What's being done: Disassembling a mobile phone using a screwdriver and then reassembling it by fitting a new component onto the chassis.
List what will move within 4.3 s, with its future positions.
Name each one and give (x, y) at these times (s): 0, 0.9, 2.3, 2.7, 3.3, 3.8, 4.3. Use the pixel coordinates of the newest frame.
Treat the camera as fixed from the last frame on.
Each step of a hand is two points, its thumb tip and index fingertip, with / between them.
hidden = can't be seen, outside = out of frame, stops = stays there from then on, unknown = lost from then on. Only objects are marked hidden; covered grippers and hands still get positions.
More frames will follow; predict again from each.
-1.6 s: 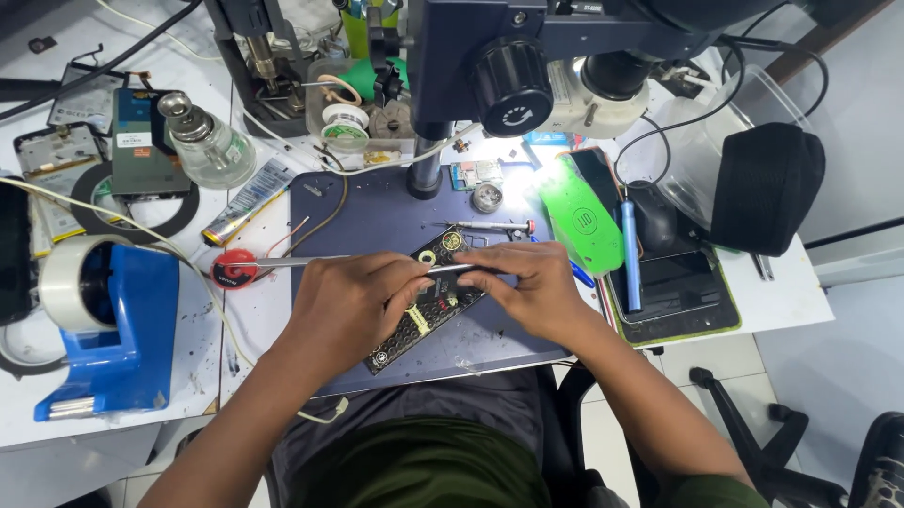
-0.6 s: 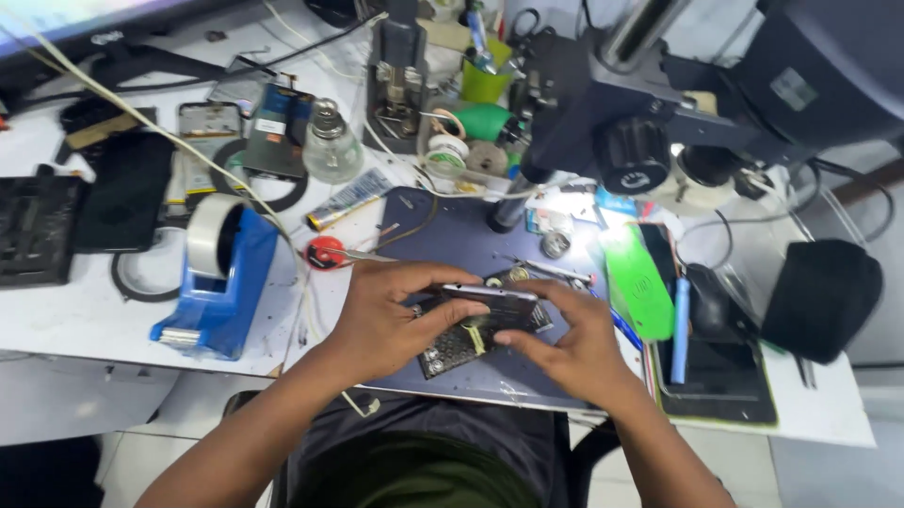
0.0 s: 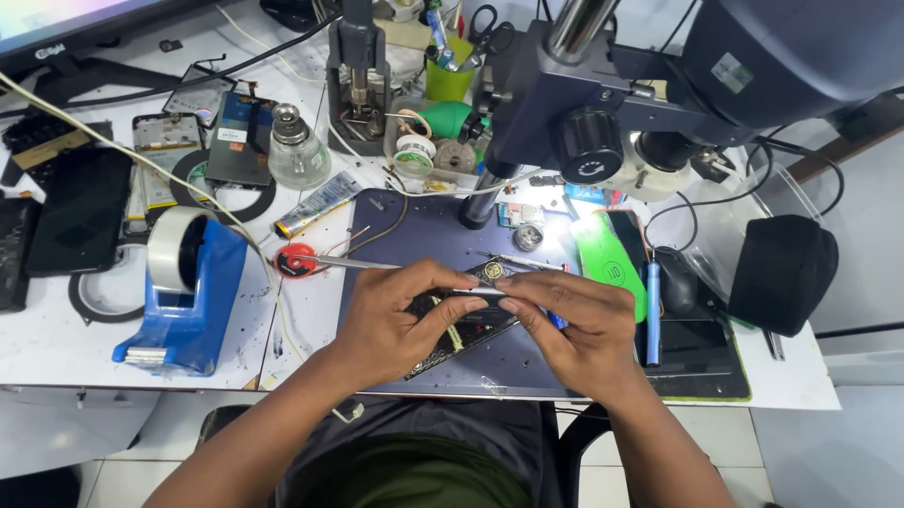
black smartphone: (473, 298) (498, 303) (537, 269) (522, 280) (484, 301) (451, 267) (444, 272)
clear OG Plus printed protector film: hidden hidden hidden hidden (487, 296) (452, 262) (445, 267)
left hand: (471, 301)/(473, 286) (482, 307)/(494, 299) (476, 293)/(471, 298) (463, 304)/(451, 307) (471, 314)/(470, 305) (461, 269)/(455, 274) (450, 268)/(443, 274)
right hand: (505, 297)/(498, 292) (513, 306)/(514, 295) (571, 242)/(564, 225) (541, 289)/(533, 248) (504, 296)/(511, 276) (476, 326)/(462, 306) (466, 323)/(451, 306)

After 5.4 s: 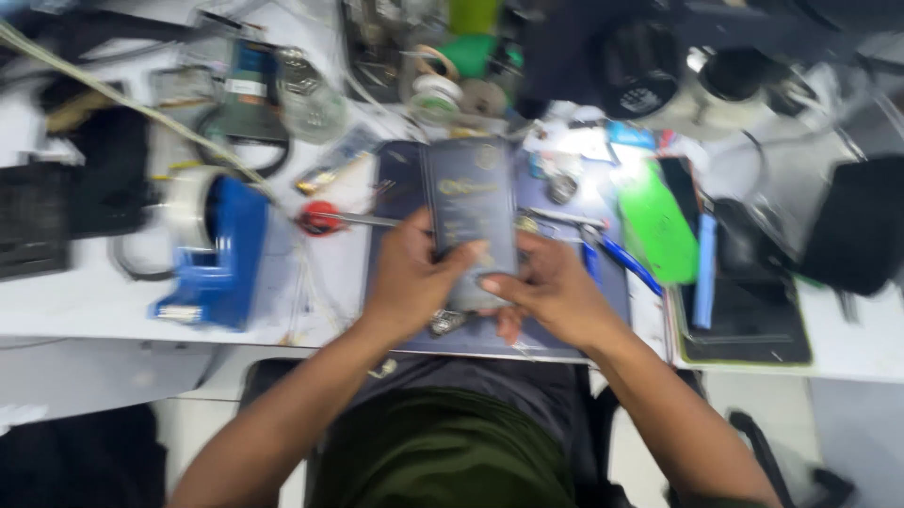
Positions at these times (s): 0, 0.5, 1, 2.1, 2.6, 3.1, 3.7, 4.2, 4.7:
black smartphone: (473, 223) (456, 214) (227, 188) hidden hidden (414, 247) (479, 212) (468, 239) (473, 237)
blue tape dispenser: (216, 250) (216, 250) (216, 250) (241, 282) (860, 373) outside outside stops
clear OG Plus printed protector film: (473, 217) (455, 207) (221, 181) hidden hidden (414, 241) (478, 206) (467, 234) (472, 231)
left hand: (485, 242)/(466, 230) (458, 256)/(458, 217) (257, 226)/(252, 194) unknown

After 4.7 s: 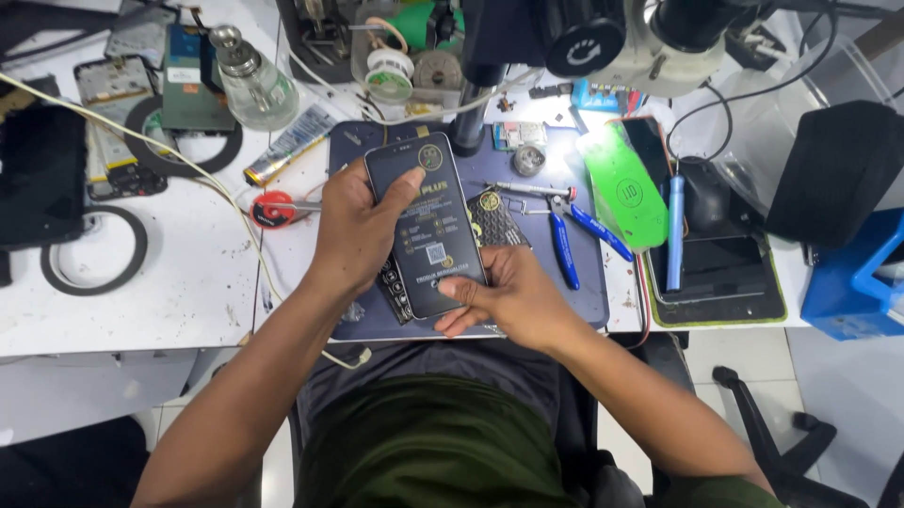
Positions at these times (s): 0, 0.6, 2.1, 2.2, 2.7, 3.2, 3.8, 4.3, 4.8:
black smartphone: (427, 226) (433, 223) (440, 228) (442, 227) (446, 229) (448, 232) (444, 231) (447, 230) (476, 227)
clear OG Plus printed protector film: (425, 220) (431, 219) (435, 223) (437, 223) (440, 224) (443, 227) (441, 225) (444, 224) (476, 221)
left hand: (416, 167)/(417, 175) (429, 191)/(427, 182) (460, 282)/(441, 263) (461, 282)/(445, 255) (468, 281)/(450, 262) (474, 284)/(458, 261) (467, 286)/(451, 263) (465, 289)/(454, 252) (503, 268)/(491, 250)
right hand: (438, 285)/(442, 289) (445, 286)/(458, 290) outside (900, 288)/(901, 311) (894, 278)/(892, 299) outside/(902, 298) (883, 302)/(883, 313) (876, 295)/(875, 329) (736, 289)/(733, 294)

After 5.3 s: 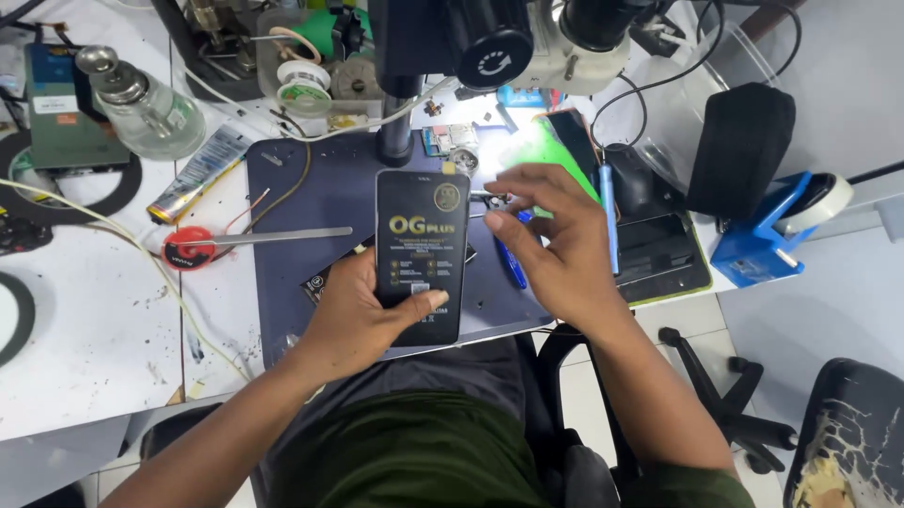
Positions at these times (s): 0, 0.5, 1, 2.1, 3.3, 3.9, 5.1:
black smartphone: (421, 258) (407, 249) (355, 208) (377, 229) (274, 191) (364, 230) (383, 262)
clear OG Plus printed protector film: (421, 251) (409, 242) (592, 311) (593, 171) stops
black and gold OG Plus package: (336, 275) (336, 275) (336, 275) (336, 275) (384, 276) (430, 273) (430, 273)
strip of clear tape: (480, 206) hidden hidden (425, 279) hidden hidden hidden
left hand: (444, 288)/(435, 272) (376, 268)/(402, 247) (365, 219)/(355, 205) (383, 261)/(370, 242) (317, 205)/(304, 197) (389, 248)/(378, 227) (357, 271)/(345, 251)
right hand: (489, 215)/(491, 188) (413, 235)/(413, 237) (590, 216)/(600, 248) (427, 282)/(439, 266) (410, 310)/(412, 279) (427, 267)/(438, 256) (451, 274)/(446, 258)

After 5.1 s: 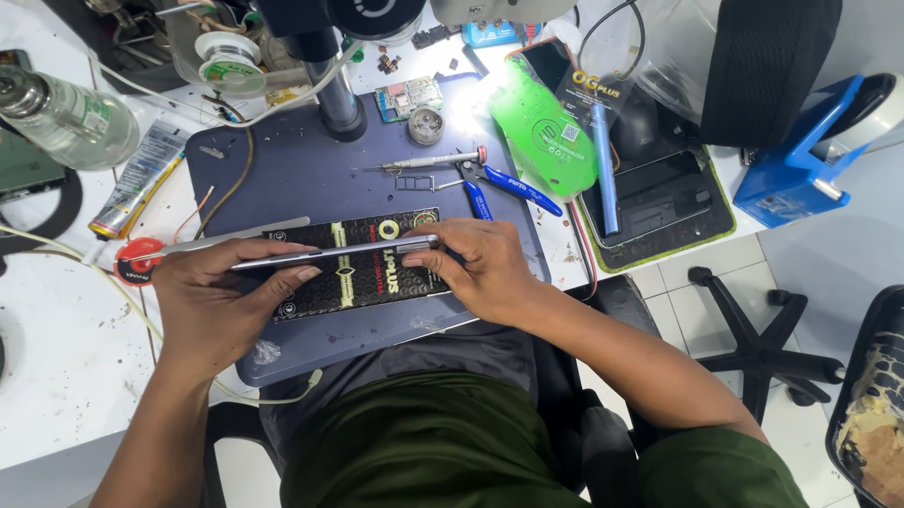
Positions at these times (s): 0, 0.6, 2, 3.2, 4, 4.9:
black smartphone: (336, 253) (396, 247) (394, 281) (396, 268) (345, 232) (345, 297)
strip of clear tape: hidden hidden hidden hidden (689, 218) (402, 251)
left hand: (311, 265)/(294, 245) (375, 256)/(376, 245) (376, 284)/(380, 271) (384, 279)/(379, 262) (332, 219)/(313, 219) (341, 254)/(343, 257)
right hand: (412, 258)/(407, 239) (412, 250)/(406, 238) (562, 167)/(550, 195) (823, 187)/(829, 206) (703, 198)/(698, 191) (404, 233)/(423, 227)

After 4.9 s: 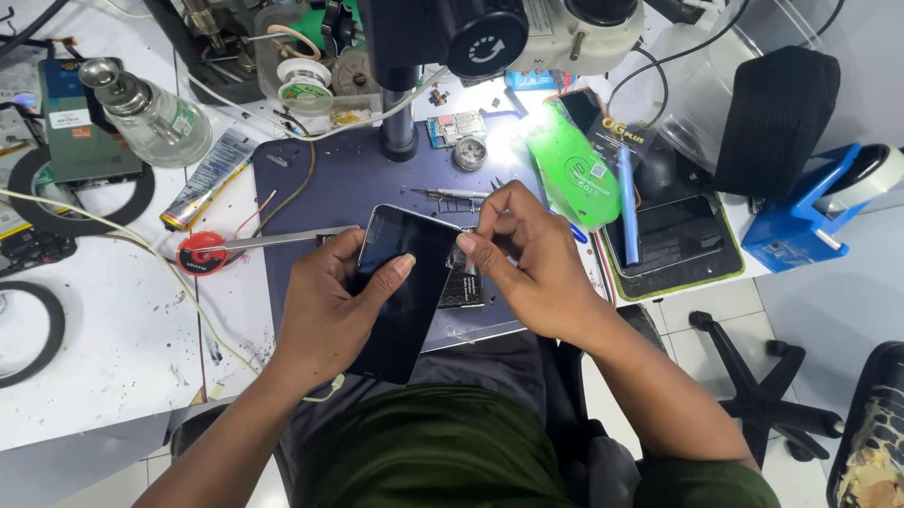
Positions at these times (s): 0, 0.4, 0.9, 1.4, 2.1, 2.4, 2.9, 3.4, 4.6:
black smartphone: (398, 294) (402, 294) (394, 272) (411, 270) (391, 270) (389, 275) (374, 284) (442, 304) (383, 243)
left hand: (402, 253)/(398, 257) (415, 251)/(410, 254) (387, 236)/(390, 234) (395, 270)/(395, 250) (387, 275)/(386, 264) (387, 275)/(387, 266) (394, 288)/(385, 280) (400, 313)/(372, 287) (388, 268)/(390, 247)
right hand: (462, 238)/(479, 234) (456, 239)/(481, 233) (427, 309)/(465, 223) (466, 274)/(449, 252) (419, 272)/(413, 258) (370, 296)/(367, 259) (369, 268)/(375, 275) (387, 307)/(413, 289) (873, 228)/(877, 238)

